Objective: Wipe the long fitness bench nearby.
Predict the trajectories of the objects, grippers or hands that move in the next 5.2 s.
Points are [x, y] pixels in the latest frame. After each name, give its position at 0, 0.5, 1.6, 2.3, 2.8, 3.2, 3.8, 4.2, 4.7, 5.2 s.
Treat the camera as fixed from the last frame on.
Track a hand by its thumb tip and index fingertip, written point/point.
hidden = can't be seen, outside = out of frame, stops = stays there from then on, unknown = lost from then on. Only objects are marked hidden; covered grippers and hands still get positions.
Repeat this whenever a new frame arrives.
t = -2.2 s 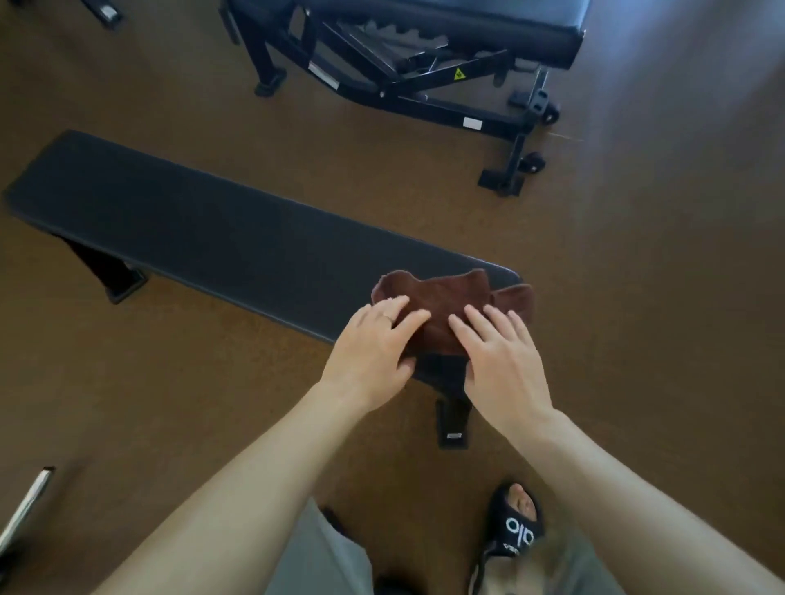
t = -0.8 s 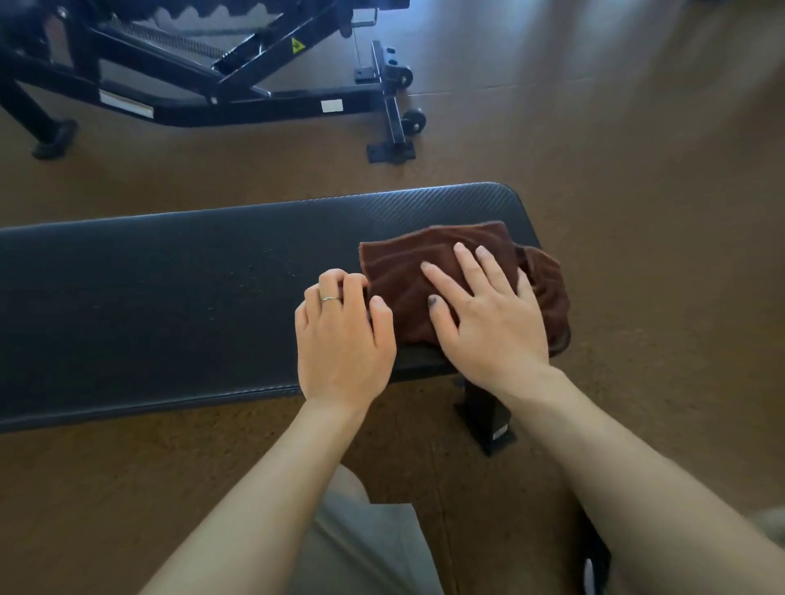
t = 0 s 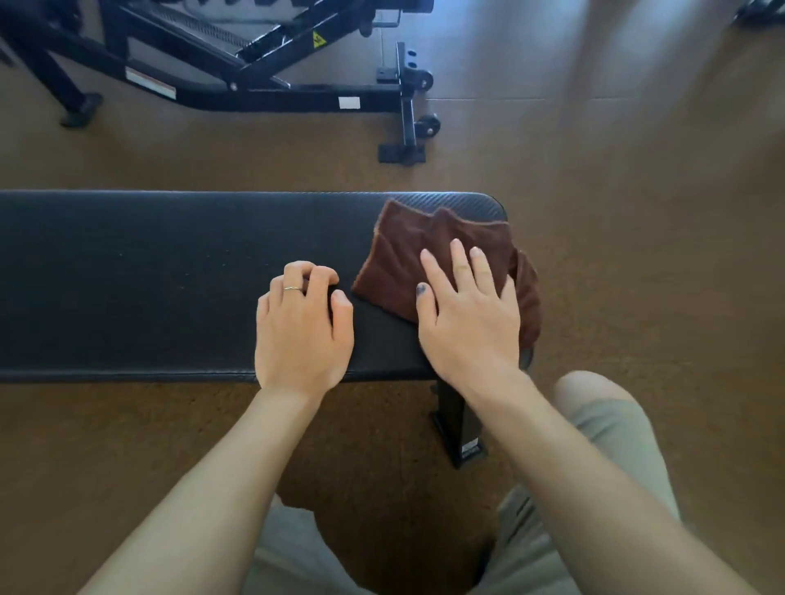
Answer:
brown cleaning cloth: [444, 272] [462, 257] [481, 280] [478, 245] [464, 271] [437, 294] [390, 303] [365, 301] [376, 300] [358, 312]
left hand: [335, 291]/[331, 287] [334, 292]/[329, 287] [337, 293]/[331, 288] [337, 293]/[330, 289] [337, 294]/[332, 289] [333, 291]/[333, 289] [218, 281]/[223, 291] [210, 286]/[223, 295] stops
right hand: [425, 280]/[433, 247] [450, 273]/[454, 241] [485, 297]/[496, 262] [480, 248]/[488, 220] [445, 273]/[441, 245] [399, 320]/[390, 289] [350, 318]/[341, 285] [340, 320]/[335, 287] [357, 312]/[355, 277] [339, 325]/[339, 288]

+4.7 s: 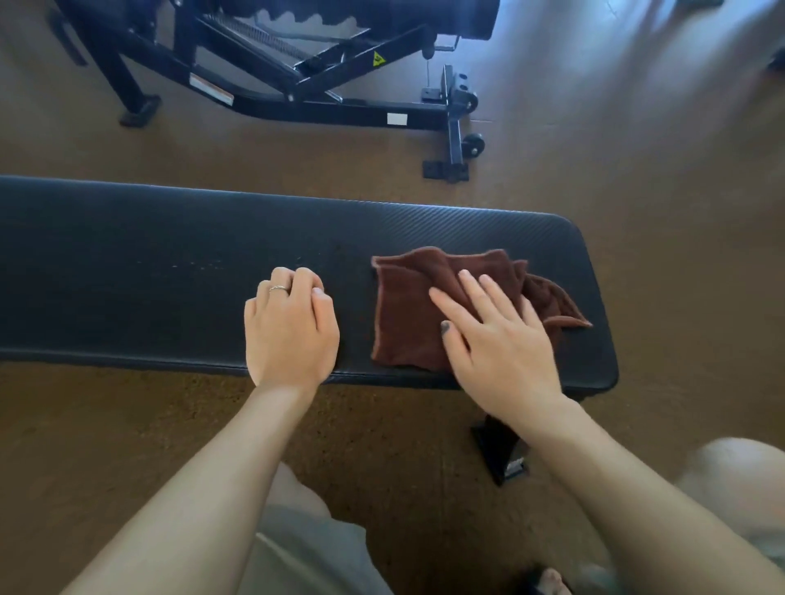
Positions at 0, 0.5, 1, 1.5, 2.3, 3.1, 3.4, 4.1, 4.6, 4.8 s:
brown cleaning cloth: [466, 310] [449, 321] [434, 318] [402, 286] [426, 217] [333, 308] [302, 254] [252, 293] [250, 292] [263, 233]
left hand: [308, 290]/[315, 298] [312, 288]/[317, 295] [305, 292]/[313, 299] [307, 286]/[314, 296] [305, 287]/[312, 299] [202, 280]/[211, 291] [173, 267]/[190, 281] [174, 270]/[193, 280] [166, 268]/[187, 285] [160, 264]/[180, 281]
right hand: [451, 321]/[442, 287] [432, 332]/[427, 296] [390, 330]/[384, 293] [360, 301]/[348, 276] [401, 211]/[391, 192] [290, 332]/[284, 300] [255, 257]/[265, 227] [205, 291]/[225, 262] [202, 291]/[219, 264] [220, 232]/[230, 205]

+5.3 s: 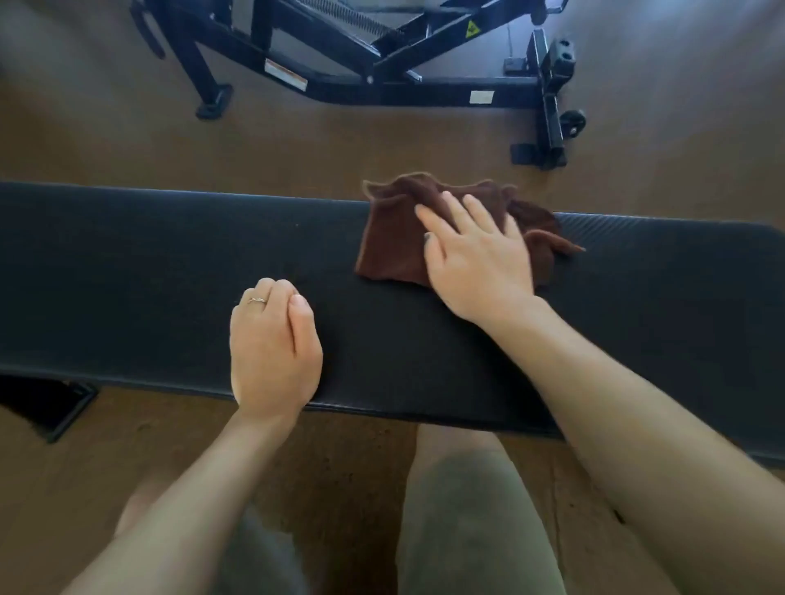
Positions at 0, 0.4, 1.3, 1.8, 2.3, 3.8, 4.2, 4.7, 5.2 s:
brown cleaning cloth: [456, 233] [389, 250] [281, 315] [259, 344] [242, 346] [272, 260] [269, 227] [201, 233] [357, 245]
left hand: [284, 297]/[296, 321] [285, 296]/[298, 321] [183, 280]/[208, 296] [173, 281]/[206, 300] [123, 287]/[140, 289] [100, 280]/[117, 295] [95, 279]/[116, 294] [95, 278]/[106, 290] [102, 280]/[114, 294]
right hand: [431, 233]/[422, 205] [341, 264]/[337, 236] [222, 317]/[244, 281] [204, 348]/[229, 307] [192, 352]/[219, 310] [220, 265]/[243, 233] [233, 215]/[244, 193] [151, 229]/[158, 206] [316, 226]/[336, 202]

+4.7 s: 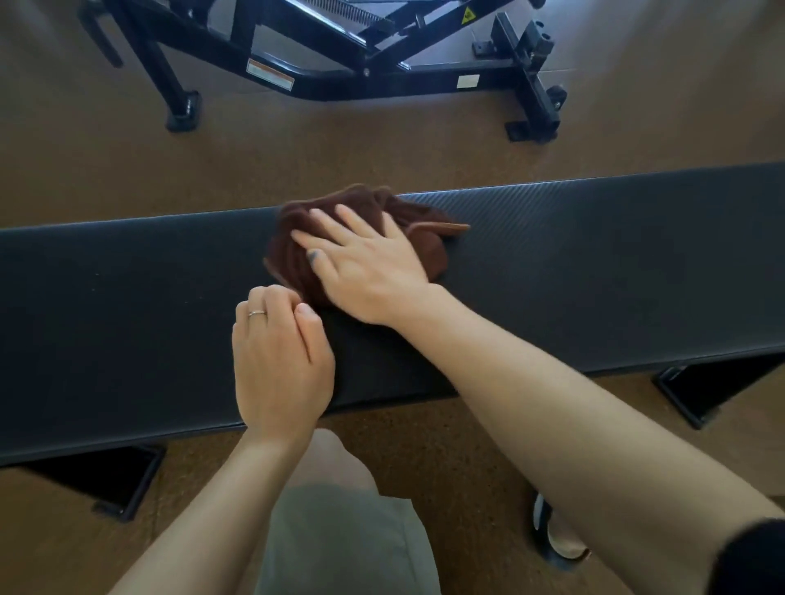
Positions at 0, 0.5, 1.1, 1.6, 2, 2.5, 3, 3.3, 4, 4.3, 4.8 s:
brown cleaning cloth: [358, 243] [523, 226] [434, 289] [399, 284] [373, 250] [346, 253] [259, 306] [350, 352] [249, 363] [261, 373] [190, 377]
left hand: [293, 306]/[302, 318] [300, 308]/[307, 321] [303, 311]/[307, 324] [286, 309]/[298, 321] [273, 317]/[288, 331] [232, 319]/[242, 326] [175, 362]/[174, 342] [177, 358]/[176, 341] [41, 390]/[32, 366] [42, 387]/[36, 360] [25, 392]/[31, 364]
right hand: [317, 247]/[299, 223] [485, 215]/[480, 190] [392, 297]/[387, 259] [360, 302]/[346, 263] [343, 258]/[323, 230] [314, 266]/[288, 239] [218, 339]/[190, 311] [339, 399]/[303, 369] [228, 433]/[183, 403] [270, 427]/[220, 398] [172, 445]/[127, 406]

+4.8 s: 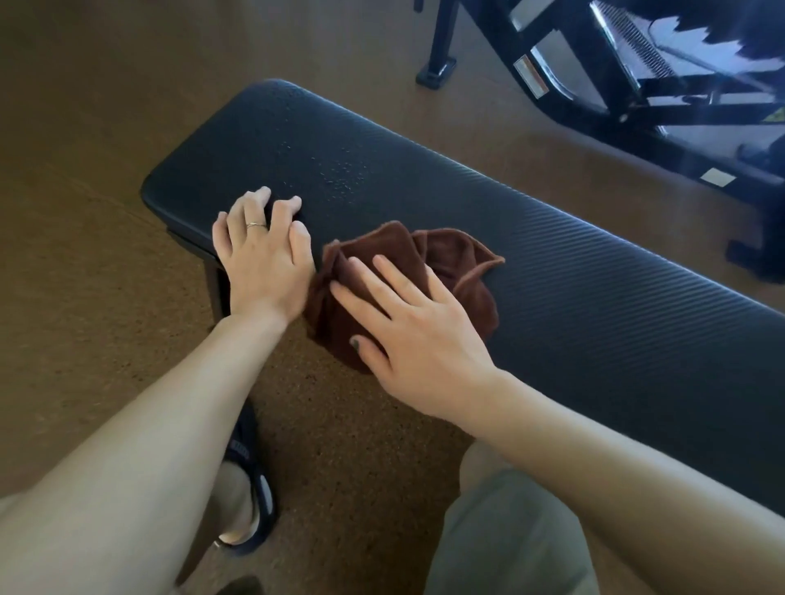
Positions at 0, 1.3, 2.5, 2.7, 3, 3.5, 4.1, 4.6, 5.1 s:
brown cleaning cloth: [400, 290] [395, 188] [403, 212] [347, 241] [298, 165] [249, 166] [228, 146] [247, 126] [328, 141]
left hand: [286, 223]/[290, 205] [320, 230]/[296, 202] [230, 183]/[215, 152] [197, 159]/[178, 133] [193, 166]/[176, 137] [144, 141]/[184, 143] [132, 132]/[194, 152] [128, 120]/[182, 143] [160, 141]/[181, 180]
right hand: [359, 332]/[344, 280] [370, 188]/[358, 161] [364, 205]/[368, 174] [293, 240]/[311, 204] [246, 159]/[261, 131] [196, 164]/[205, 139] [176, 151]/[183, 129] [199, 106]/[204, 114] [310, 136]/[327, 112]

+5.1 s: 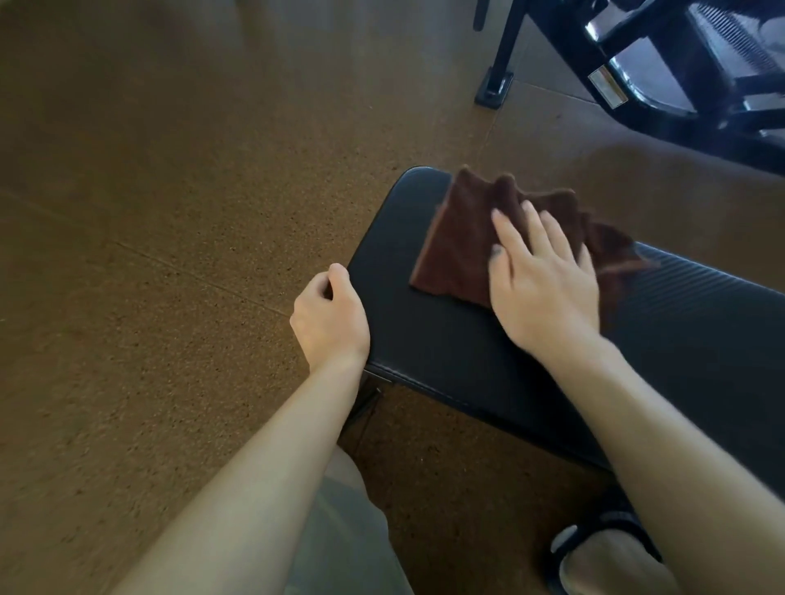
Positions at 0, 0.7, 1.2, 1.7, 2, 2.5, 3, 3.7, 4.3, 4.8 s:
brown cleaning cloth: [515, 245] [447, 196] [529, 214] [463, 290] [447, 329] [405, 322] [376, 302] [411, 282] [466, 341] [457, 223]
left hand: [331, 267]/[351, 304] [334, 267]/[358, 305] [334, 272]/[356, 308] [333, 269]/[363, 296] [337, 271]/[366, 286] [292, 277]/[350, 280] [293, 322]/[346, 308] [328, 285]/[353, 296] [321, 292]/[350, 310] [321, 289]/[336, 305]
right hand: [500, 246]/[503, 209] [444, 173]/[443, 178] [488, 183]/[487, 190] [419, 298]/[404, 260] [401, 355]/[387, 309] [359, 358]/[342, 310] [317, 323]/[321, 314] [370, 307]/[357, 283] [423, 357]/[418, 315] [430, 218]/[424, 193]

